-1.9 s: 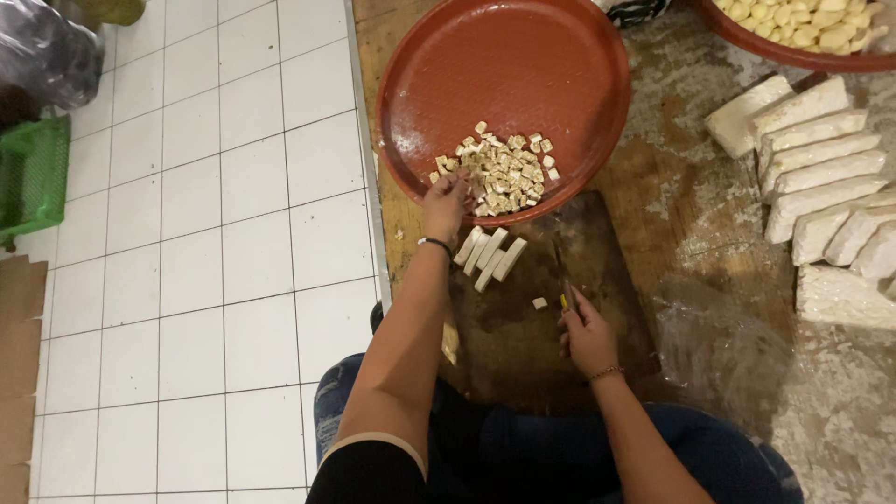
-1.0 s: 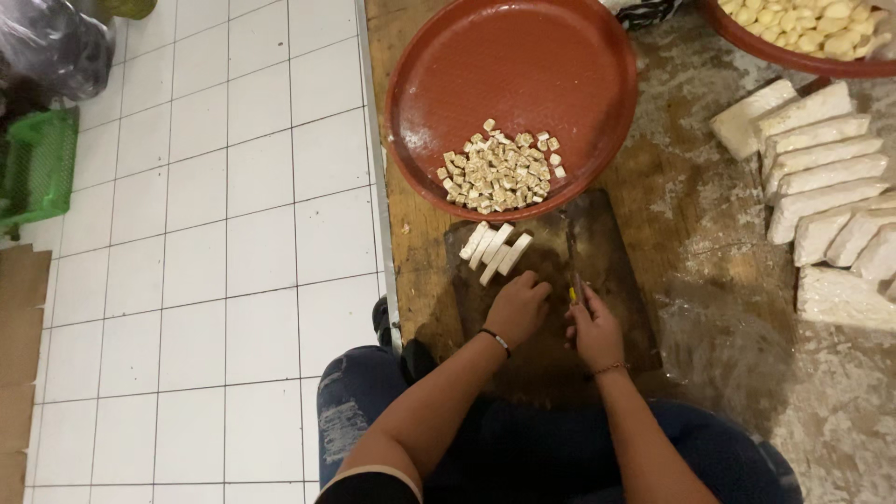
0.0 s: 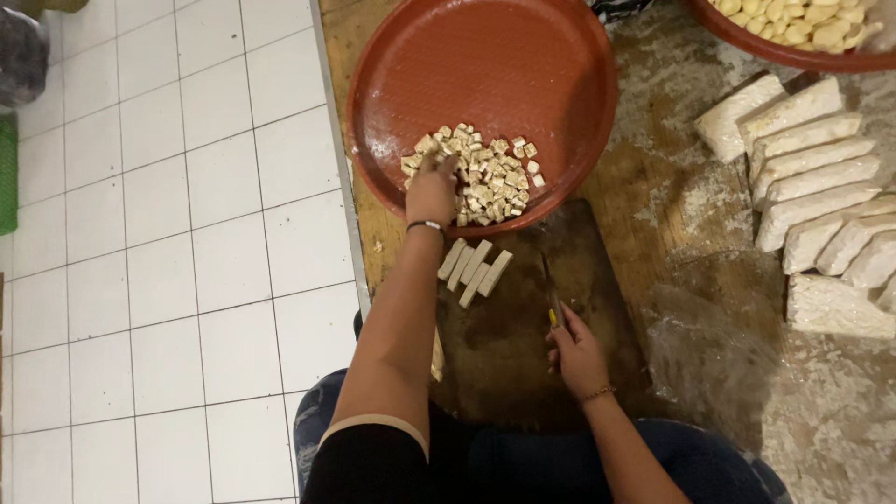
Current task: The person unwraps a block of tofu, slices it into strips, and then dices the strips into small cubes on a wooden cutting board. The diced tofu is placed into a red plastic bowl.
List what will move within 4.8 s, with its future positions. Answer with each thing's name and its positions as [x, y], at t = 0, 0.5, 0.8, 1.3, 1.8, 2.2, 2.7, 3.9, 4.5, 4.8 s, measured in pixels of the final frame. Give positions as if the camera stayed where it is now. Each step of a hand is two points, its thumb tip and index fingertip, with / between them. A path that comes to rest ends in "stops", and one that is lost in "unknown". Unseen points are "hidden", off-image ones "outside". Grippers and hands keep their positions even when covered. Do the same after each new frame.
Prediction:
knife with yellow-marked handle: [550, 295] [551, 285] [551, 268] [562, 248] [551, 274] [527, 293] [524, 301] [527, 291] [520, 298] [520, 298]
white tofu strip: [494, 273] [499, 262] [504, 257] [498, 327] [490, 311] [497, 295] [498, 299] [499, 293] hidden hidden
left hand: [451, 184]/[456, 153] [504, 258]/[490, 245] [503, 256]/[499, 241] [498, 310]/[499, 295] [502, 301]/[495, 281] [511, 284]/[503, 270] [511, 288]/[505, 283] [511, 284]/[505, 269] [506, 286]/[502, 277] [507, 288]/[504, 281]
right hand: [556, 327]/[558, 302] [555, 318]/[557, 294] [554, 304]/[556, 281] [560, 277]/[562, 252] [562, 308]/[560, 275] [547, 329]/[533, 294] [546, 337]/[532, 300] [554, 339]/[544, 303] [541, 339]/[529, 302] [542, 340]/[529, 303]

